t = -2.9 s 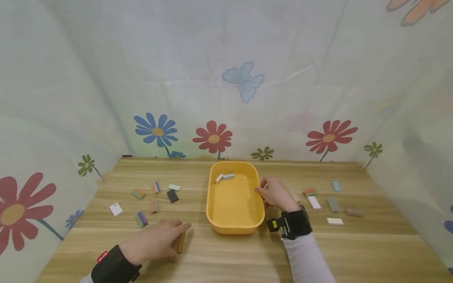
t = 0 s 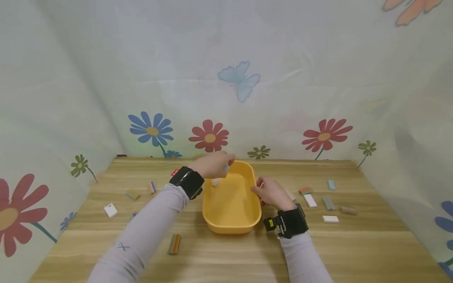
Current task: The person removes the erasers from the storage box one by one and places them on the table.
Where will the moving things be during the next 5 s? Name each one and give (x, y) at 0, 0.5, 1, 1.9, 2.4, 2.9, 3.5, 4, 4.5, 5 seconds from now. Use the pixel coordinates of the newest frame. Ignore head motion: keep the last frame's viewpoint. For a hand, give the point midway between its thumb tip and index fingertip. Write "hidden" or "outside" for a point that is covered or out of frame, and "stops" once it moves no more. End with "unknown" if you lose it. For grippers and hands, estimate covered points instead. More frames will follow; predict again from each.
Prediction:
light blue eraser: (227, 167) (212, 221) (211, 258) (211, 268) (206, 265) stops
small off-white eraser: (216, 182) (216, 182) (216, 182) (216, 182) (216, 182) hidden hidden hidden hidden (182, 196)
left hand: (233, 170) (221, 221) (217, 258) (219, 268) (225, 241) (232, 188) (230, 174) (232, 179) (237, 173) (194, 197)

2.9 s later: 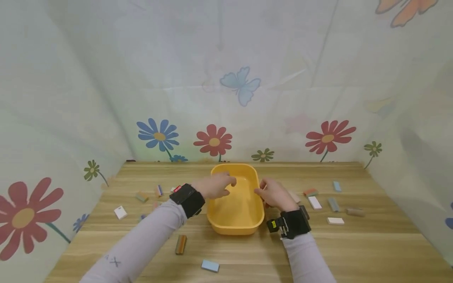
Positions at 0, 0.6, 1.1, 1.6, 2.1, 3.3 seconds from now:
left hand: (235, 190) (233, 176) (236, 181) (240, 176) (198, 198) unknown

